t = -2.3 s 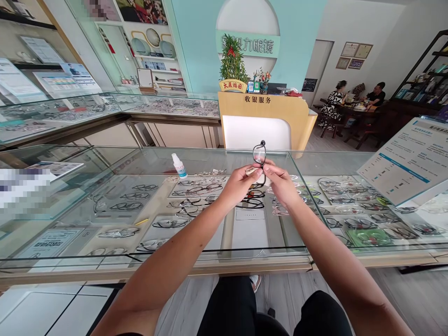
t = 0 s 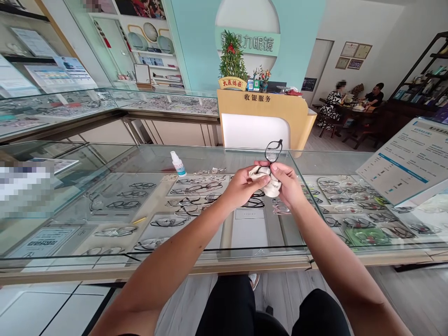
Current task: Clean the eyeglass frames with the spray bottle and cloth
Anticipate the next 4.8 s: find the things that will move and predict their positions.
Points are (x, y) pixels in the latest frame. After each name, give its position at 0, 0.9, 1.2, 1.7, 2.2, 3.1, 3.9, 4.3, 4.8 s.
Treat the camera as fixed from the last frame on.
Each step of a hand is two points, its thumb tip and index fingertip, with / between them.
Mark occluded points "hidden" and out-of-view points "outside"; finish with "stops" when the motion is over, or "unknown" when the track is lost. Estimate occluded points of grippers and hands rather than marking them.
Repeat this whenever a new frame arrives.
black oval eyeglasses: (270, 162) (267, 162) (271, 161) (281, 156) (276, 159) (267, 168) (256, 149) (263, 79) (260, 91)
beige cleaning cloth: (267, 181) (262, 186) (267, 181) (234, 168) (174, 142) (143, 185) stops
left hand: (274, 181)/(270, 174) (267, 170)/(262, 178) (263, 165)/(265, 173) (225, 141)/(231, 155) (182, 140)/(180, 136) (259, 172)/(254, 145) (247, 152)/(232, 132) (247, 95)/(219, 43) (249, 101)/(224, 74)
right hand: (270, 165)/(265, 170) (265, 169)/(260, 171) (270, 163)/(264, 165) (284, 155)/(278, 161) (279, 161)/(276, 167) (269, 169)/(268, 180) (292, 147)/(286, 155) (326, 86)/(315, 75) (275, 110)/(284, 96)

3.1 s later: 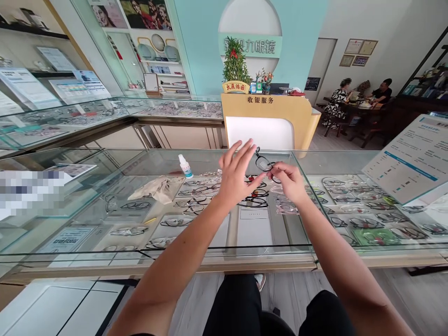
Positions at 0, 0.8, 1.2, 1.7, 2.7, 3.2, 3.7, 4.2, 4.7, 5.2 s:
black oval eyeglasses: (270, 168) (258, 150) (261, 86) (259, 96) (265, 98) stops
left hand: (262, 172)/(256, 147) (250, 153)/(235, 134) (247, 101)/(220, 57) (249, 106)/(226, 83) (251, 110)/(237, 87) (249, 110)/(232, 90) (252, 112)/(235, 95) (255, 115)/(233, 99) (253, 111)/(230, 89) (254, 110)/(234, 87)
right hand: (271, 169)/(271, 179) (293, 147)/(288, 155) (321, 89)/(311, 79) (274, 113)/(283, 100) (282, 113)/(290, 98) (285, 116)/(287, 104) (289, 116)/(289, 104) (290, 115)/(290, 99) (284, 113)/(292, 91) (287, 113)/(291, 94)

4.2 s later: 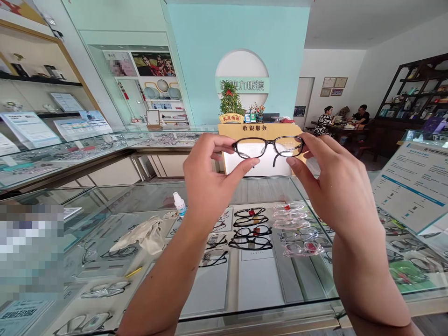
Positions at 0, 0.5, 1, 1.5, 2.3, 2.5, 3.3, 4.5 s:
left hand: (256, 158)/(235, 146) (254, 156)/(232, 139) (255, 155)/(235, 137) (255, 156)/(229, 135) stops
right hand: (292, 158)/(290, 142) (286, 156)/(291, 134) (288, 155)/(289, 136) (288, 155)/(288, 134) (288, 156)/(288, 135) (288, 156)/(289, 135) (287, 156)/(291, 135) (285, 155)/(291, 132)

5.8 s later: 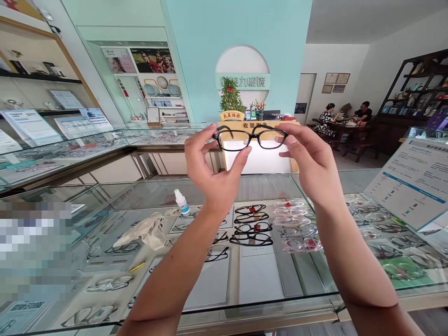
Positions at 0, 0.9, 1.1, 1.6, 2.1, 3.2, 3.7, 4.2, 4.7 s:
black oval eyeglasses: (252, 138) (251, 136) (251, 135) (250, 179) (253, 191) (258, 198) (259, 199) (260, 193) (252, 194)
left hand: (249, 152)/(214, 129) (247, 151)/(213, 126) (248, 151)/(212, 121) (245, 185)/(222, 170) (248, 196)/(230, 182) (261, 203)/(249, 185) (262, 203)/(248, 181) (262, 202)/(264, 199) (257, 194)/(253, 199)
right hand: (286, 137)/(275, 128) (287, 135)/(277, 127) (291, 135)/(281, 130) (279, 178)/(273, 169) (278, 187)/(268, 184) (267, 195)/(263, 198) (265, 198)/(265, 201) (263, 194)/(262, 195) (256, 206)/(250, 198)

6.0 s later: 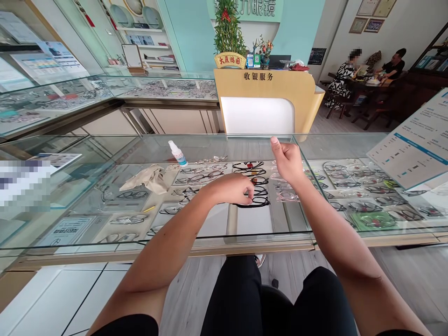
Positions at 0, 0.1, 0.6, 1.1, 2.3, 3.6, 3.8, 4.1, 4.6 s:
black eyeglasses with yellow-green temple accents: (258, 191) (258, 191) (253, 190) (254, 161) (245, 143) (258, 152) (255, 152) (242, 145) (227, 135)
left hand: (248, 202)/(247, 203) (248, 201)/(247, 202) (247, 190)/(248, 190) (254, 167)/(249, 166) (245, 146)/(243, 148) (260, 158)/(254, 159) (257, 156)/(252, 157) (245, 146)/(241, 148) (231, 137)/(227, 140)
right hand: (272, 137)/(287, 157) (272, 137)/(287, 157) (271, 136)/(292, 158) (282, 130)/(290, 152) (260, 146)/(265, 154) (262, 148)/(267, 136) (266, 148)/(269, 137) (274, 150)/(273, 132) (266, 149)/(269, 145)

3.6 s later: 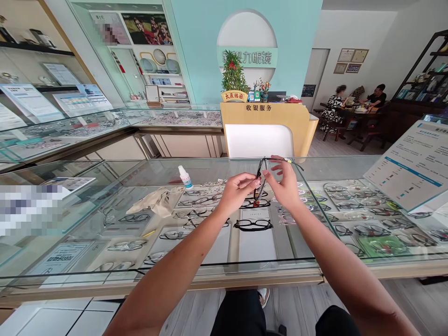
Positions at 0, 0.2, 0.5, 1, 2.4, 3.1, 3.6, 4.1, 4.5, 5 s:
black eyeglasses with yellow-green temple accents: (261, 175) (258, 175) (247, 168) (233, 161) (268, 164) (277, 158) (273, 161) (251, 176) (259, 167) (262, 165)
small white spray bottle with blue label: (186, 177) (186, 177) (186, 177) (186, 177) (182, 173) (196, 157) (217, 171) (235, 178) (238, 180) (232, 176)
left hand: (263, 181)/(258, 182) (261, 179)/(256, 179) (250, 170)/(245, 171) (237, 163)/(233, 164) (195, 173)/(175, 165) (199, 152)/(202, 153) (201, 147)/(221, 173) (238, 164)/(242, 180) (244, 167)/(245, 182) (235, 162)/(238, 175)
right hand: (265, 171)/(269, 161) (269, 171)/(271, 161) (276, 173)/(274, 157) (268, 172)/(271, 168) (262, 175)/(258, 166) (271, 166)/(267, 159) (270, 169)/(264, 166) (253, 185)/(244, 185) (259, 176)/(250, 173) (263, 172)/(254, 169)

